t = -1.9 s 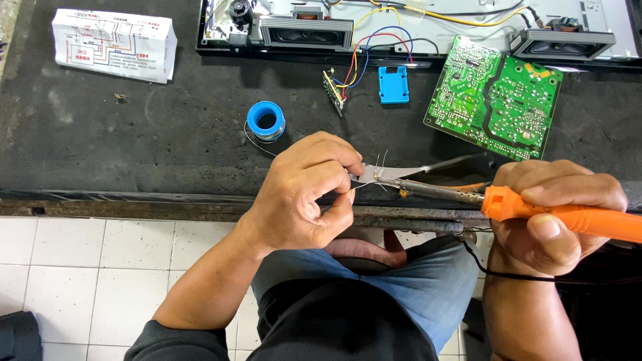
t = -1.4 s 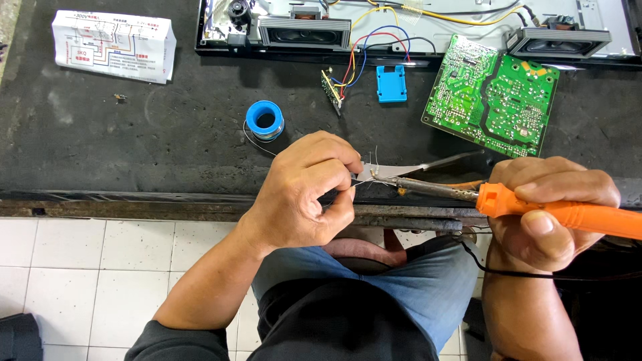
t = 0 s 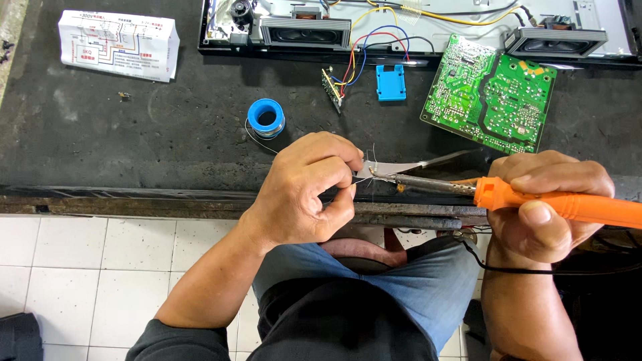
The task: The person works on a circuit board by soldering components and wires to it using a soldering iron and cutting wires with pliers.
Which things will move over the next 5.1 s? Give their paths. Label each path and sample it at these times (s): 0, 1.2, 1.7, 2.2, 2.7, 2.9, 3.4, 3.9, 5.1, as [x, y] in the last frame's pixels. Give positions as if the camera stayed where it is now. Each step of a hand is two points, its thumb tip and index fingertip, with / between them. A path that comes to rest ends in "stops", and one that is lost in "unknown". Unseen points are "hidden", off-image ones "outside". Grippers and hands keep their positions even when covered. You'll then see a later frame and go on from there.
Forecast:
orange soldering iron: [522, 198] [516, 187] [514, 173] outside outside outside hidden hidden hidden
cutting pliers with orange and black handles: [423, 170] [423, 170] [423, 170] [423, 170] [423, 170] [423, 170] [423, 170] [423, 170] [460, 167]
blue spool of solder wire: [266, 117] [266, 117] [266, 117] [252, 99] [240, 83] stops
small resistor with thin wire leads: [373, 169] [373, 169] [373, 169] [373, 169] [373, 169] [373, 169] [373, 169] [373, 169] [415, 116]
left hand: [346, 178]/[339, 192] [346, 179]/[338, 192] [349, 188]/[339, 201] [310, 170]/[299, 182] [244, 99]/[246, 95] [245, 102]/[240, 93] [236, 95]/[223, 87] [370, 169]/[381, 153] [410, 125]/[404, 111]
right hand: [532, 207]/[531, 186] [530, 199]/[528, 185] [544, 197]/[540, 182] outside outside outside unknown

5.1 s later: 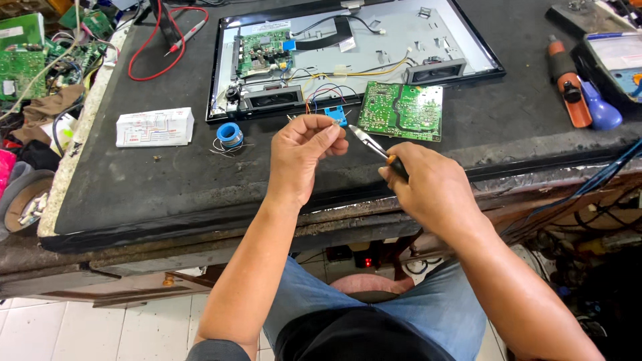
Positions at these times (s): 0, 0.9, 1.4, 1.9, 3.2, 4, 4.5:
cutting pliers with orange and black handles: [386, 157] [417, 169] [415, 171] [413, 170] [385, 223] [524, 130] [524, 130]
small resistor with thin wire leads: [341, 127] [372, 149] [370, 153] [367, 154] hidden hidden [335, 145]
left hand: [336, 130]/[332, 125] [369, 160]/[368, 158] [371, 163]/[369, 160] [368, 162]/[367, 160] [306, 137]/[296, 164] [329, 91]/[338, 84] [325, 131]/[333, 114]
right hand: [383, 172]/[389, 153] [409, 186]/[409, 158] [409, 186]/[407, 162] [406, 185]/[408, 161] [403, 232]/[383, 204] [420, 114]/[421, 99] [442, 149]/[436, 131]

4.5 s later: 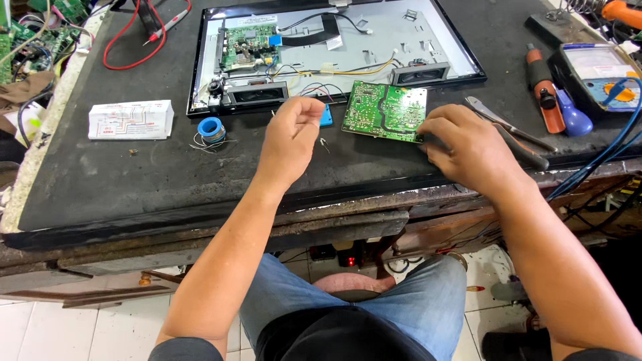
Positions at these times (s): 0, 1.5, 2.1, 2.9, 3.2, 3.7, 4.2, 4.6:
small circuit board with colored wires: hidden [277, 116] [286, 120] [303, 120] [330, 118] [339, 122] stops
small resistor with thin wire leads: [323, 143] hidden hidden hidden hidden [349, 117] [348, 120] [343, 121]
left hand: [313, 128]/[322, 112] [273, 116]/[276, 100] [294, 129]/[286, 103] [306, 129]/[294, 102] [328, 126]/[319, 106] [337, 126]/[328, 113] [334, 130]/[328, 117] [334, 133]/[329, 119]
right hand: [428, 150]/[423, 132] [327, 148]/[329, 151] [334, 148]/[333, 150] [357, 134]/[351, 130] [363, 87]/[368, 74] [354, 115]/[359, 103] [352, 118]/[352, 114] [350, 120]/[348, 119]

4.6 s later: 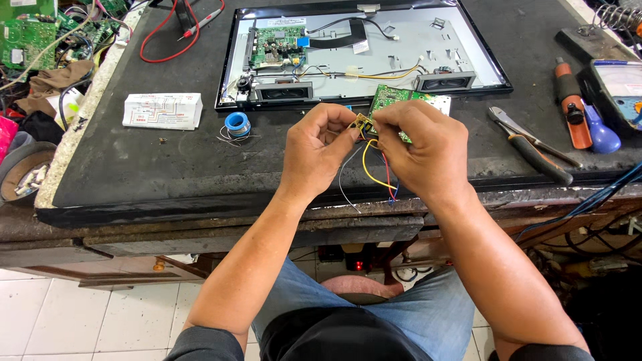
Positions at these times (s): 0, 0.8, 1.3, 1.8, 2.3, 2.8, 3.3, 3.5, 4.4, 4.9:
small circuit board with colored wires: [363, 123] [362, 127] [362, 127] [361, 129] [362, 131] [364, 132] [364, 133] [365, 134] [366, 136] [368, 142]
left hand: [357, 132]/[354, 118] [363, 133]/[357, 119] [362, 133]/[355, 122] [362, 135]/[356, 123] [363, 137]/[355, 124] [365, 140]/[356, 126] [364, 140]/[355, 127] [366, 139]/[358, 126] [370, 143]/[360, 130] [368, 146]/[361, 131]
right hand: [376, 120]/[374, 118] [375, 130]/[371, 135] [375, 130]/[373, 133] [374, 129]/[371, 132] [374, 128]/[371, 132] [375, 129]/[373, 131] [379, 133]/[375, 135] [378, 137]/[372, 140] [381, 134]/[375, 138] [385, 137]/[377, 142]

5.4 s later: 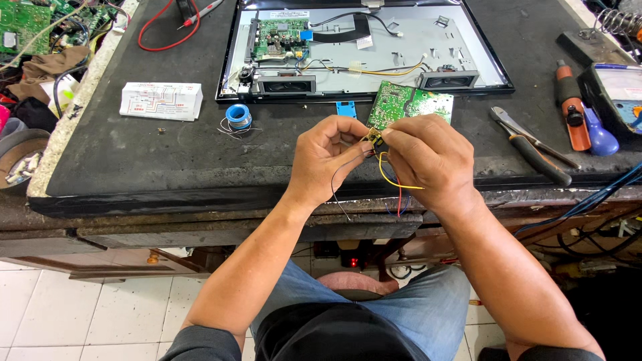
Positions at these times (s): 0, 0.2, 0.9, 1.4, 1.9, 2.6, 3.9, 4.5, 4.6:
small circuit board with colored wires: [374, 138] [374, 139] [376, 140] [374, 139] [378, 138] [379, 140] [347, 144] [350, 151] [350, 152]
left hand: [374, 144]/[367, 128] [374, 143]/[366, 127] [375, 148]/[369, 133] [372, 145]/[367, 131] [375, 148]/[364, 140] [376, 151]/[369, 146] [355, 149]/[342, 140] [351, 155]/[353, 137] [351, 155]/[354, 138]
right hand: [393, 134]/[384, 138] [392, 136]/[384, 139] [394, 136]/[385, 141] [390, 144]/[380, 147] [383, 146]/[386, 143] [385, 144]/[386, 143] [363, 147]/[358, 139] [359, 156]/[358, 147] [358, 157]/[358, 148]

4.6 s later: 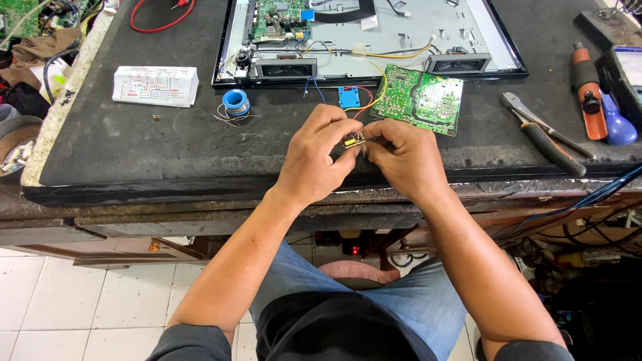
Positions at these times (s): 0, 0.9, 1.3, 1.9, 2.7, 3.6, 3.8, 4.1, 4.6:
small circuit board with colored wires: [354, 140] [356, 137] [360, 133] [357, 128] [356, 130] [353, 124] [352, 126] [360, 129] [362, 130]
small resistor with thin wire leads: [362, 140] [364, 138] [367, 131] [367, 126] [366, 120] hidden hidden hidden hidden
left hand: [355, 144]/[358, 126] [360, 142]/[360, 127] [361, 137]/[360, 118] [359, 130]/[356, 110] [358, 131]/[356, 111] [362, 129]/[356, 111] [363, 127]/[357, 110] [363, 124]/[365, 116] [364, 125]/[367, 120]
right hand: [362, 145]/[363, 136] [367, 149]/[369, 135] [368, 151]/[374, 133] [365, 139]/[369, 131] [380, 112]/[380, 112] [359, 123]/[365, 122] [362, 120]/[362, 119] [462, 122]/[463, 122] [575, 177]/[578, 174]

